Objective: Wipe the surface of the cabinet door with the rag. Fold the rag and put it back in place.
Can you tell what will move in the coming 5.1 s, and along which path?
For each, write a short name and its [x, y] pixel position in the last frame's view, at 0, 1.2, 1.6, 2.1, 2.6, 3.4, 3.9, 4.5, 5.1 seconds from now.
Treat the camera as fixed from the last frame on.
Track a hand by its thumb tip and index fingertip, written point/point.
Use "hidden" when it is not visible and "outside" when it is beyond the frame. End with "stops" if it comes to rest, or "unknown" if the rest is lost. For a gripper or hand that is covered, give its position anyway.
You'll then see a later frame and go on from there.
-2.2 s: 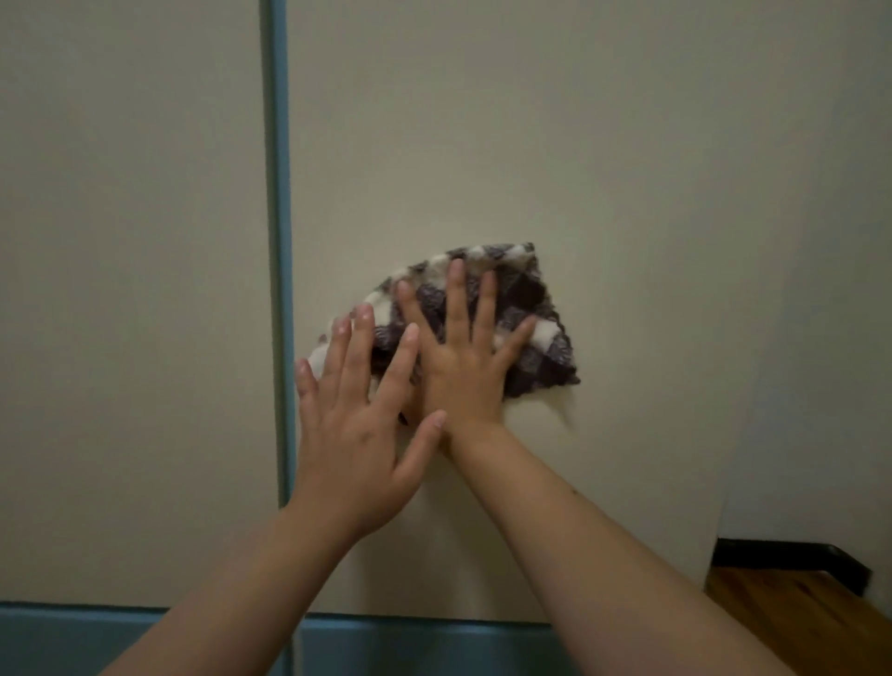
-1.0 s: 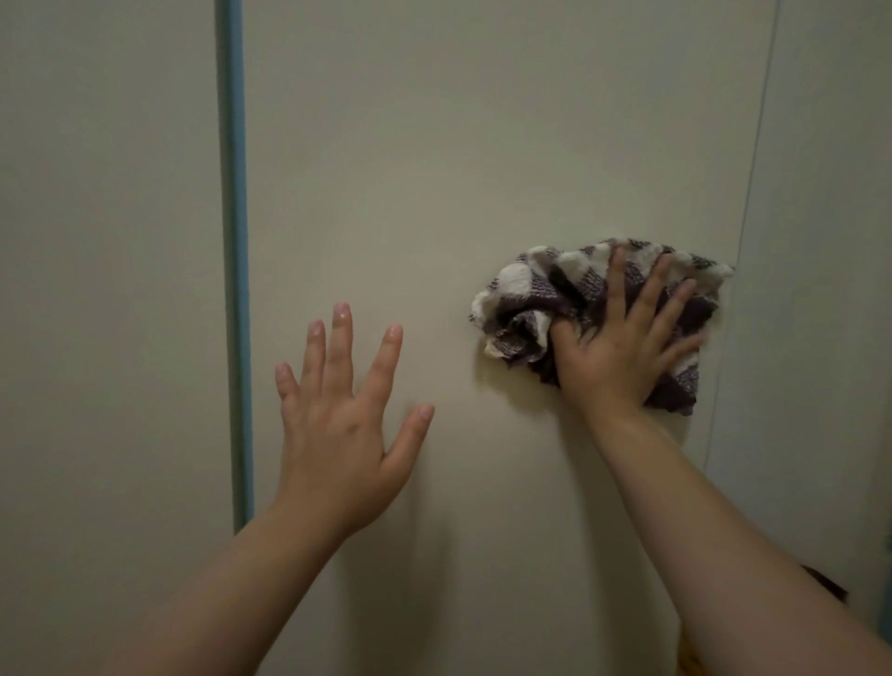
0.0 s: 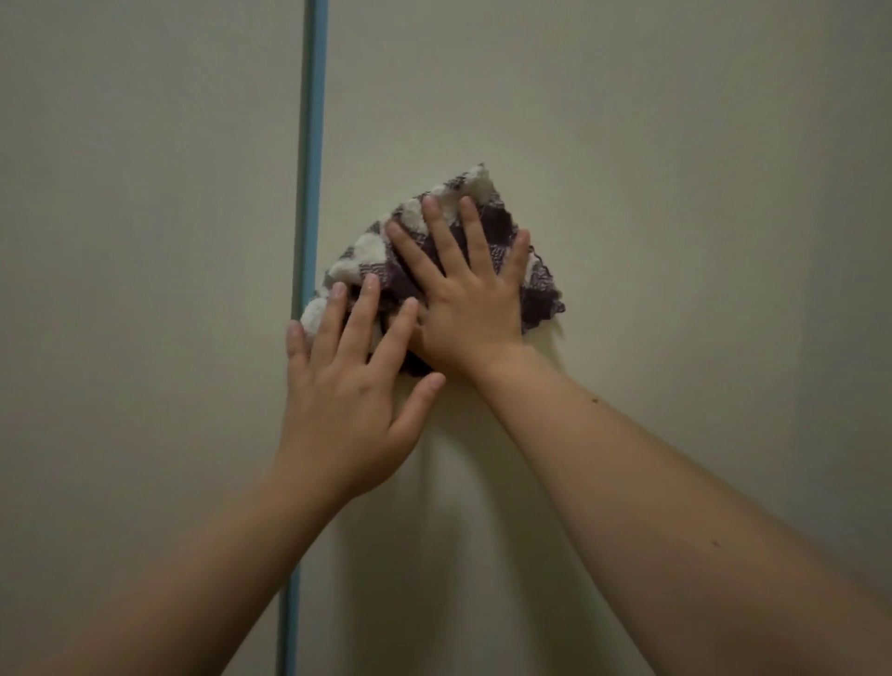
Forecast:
purple and white checkered rag: [438, 272] [449, 244] [384, 246] [675, 140] [596, 42] outside outside outside outside
left hand: [437, 369]/[408, 300] [428, 312]/[393, 234] [429, 288]/[404, 216] [597, 150]/[565, 97] outside outside outside outside outside
right hand: [397, 298]/[398, 223] [381, 275]/[393, 183] [338, 266]/[325, 192] [636, 143]/[692, 65] [600, 2]/outside outside outside outside outside

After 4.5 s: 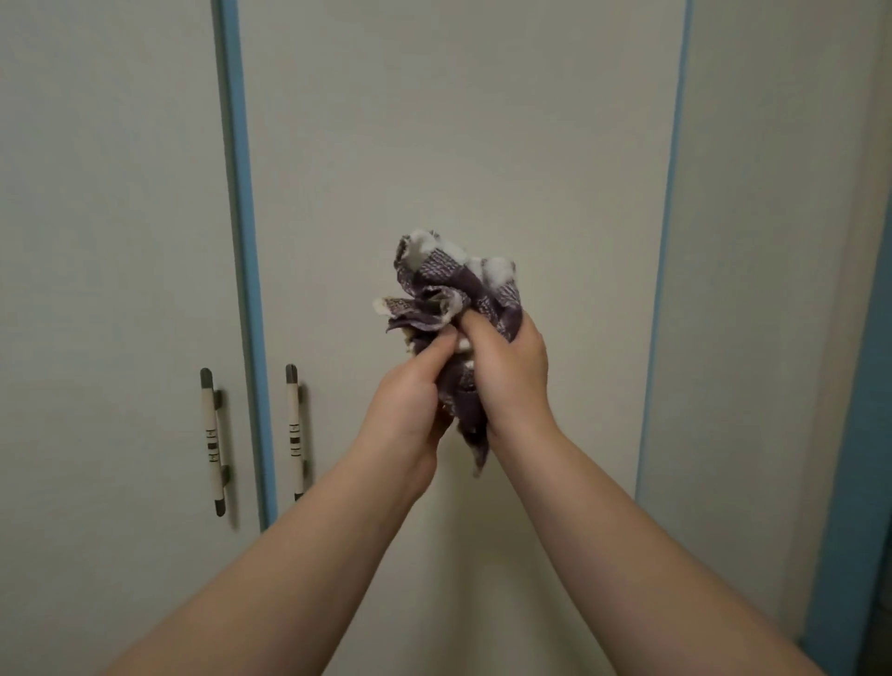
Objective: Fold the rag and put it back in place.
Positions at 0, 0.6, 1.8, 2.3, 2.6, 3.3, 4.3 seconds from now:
purple and white checkered rag: [456, 323] [470, 449] [406, 422] [133, 445] [10, 433] outside outside
left hand: [457, 330]/[483, 333] [452, 321]/[457, 333] [360, 340]/[337, 341] [74, 409]/[53, 343] outside outside outside
right hand: [449, 306]/[460, 313] [497, 365]/[486, 379] [471, 332]/[487, 353] [217, 407]/[223, 344] [90, 384]/[98, 324] outside outside

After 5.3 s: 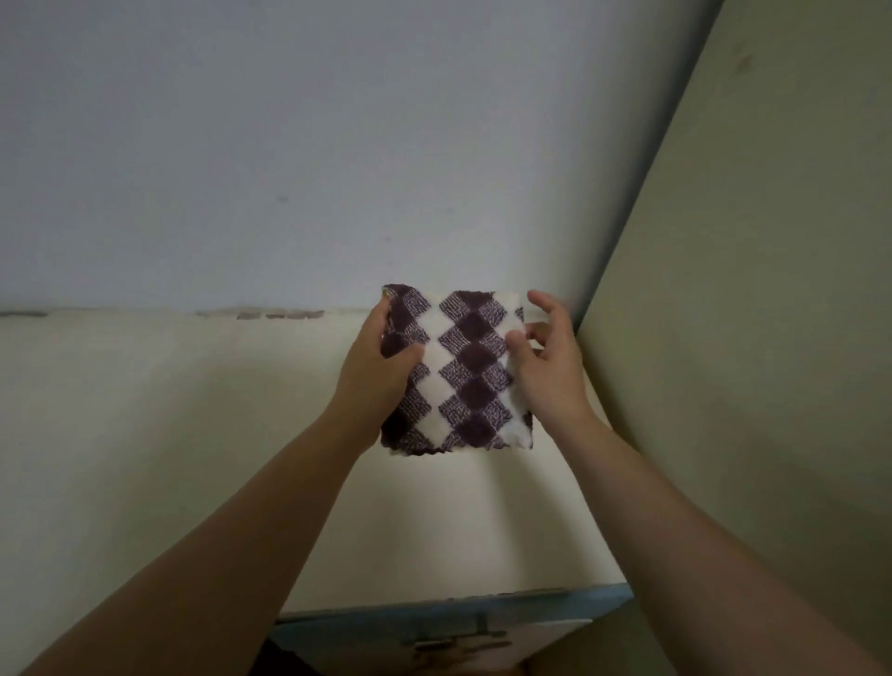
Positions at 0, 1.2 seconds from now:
purple and white checkered rag: [456, 369] [441, 442]
left hand: [420, 345]/[405, 294] [447, 449]/[433, 432]
right hand: [512, 327]/[524, 292] [455, 427]/[470, 394]

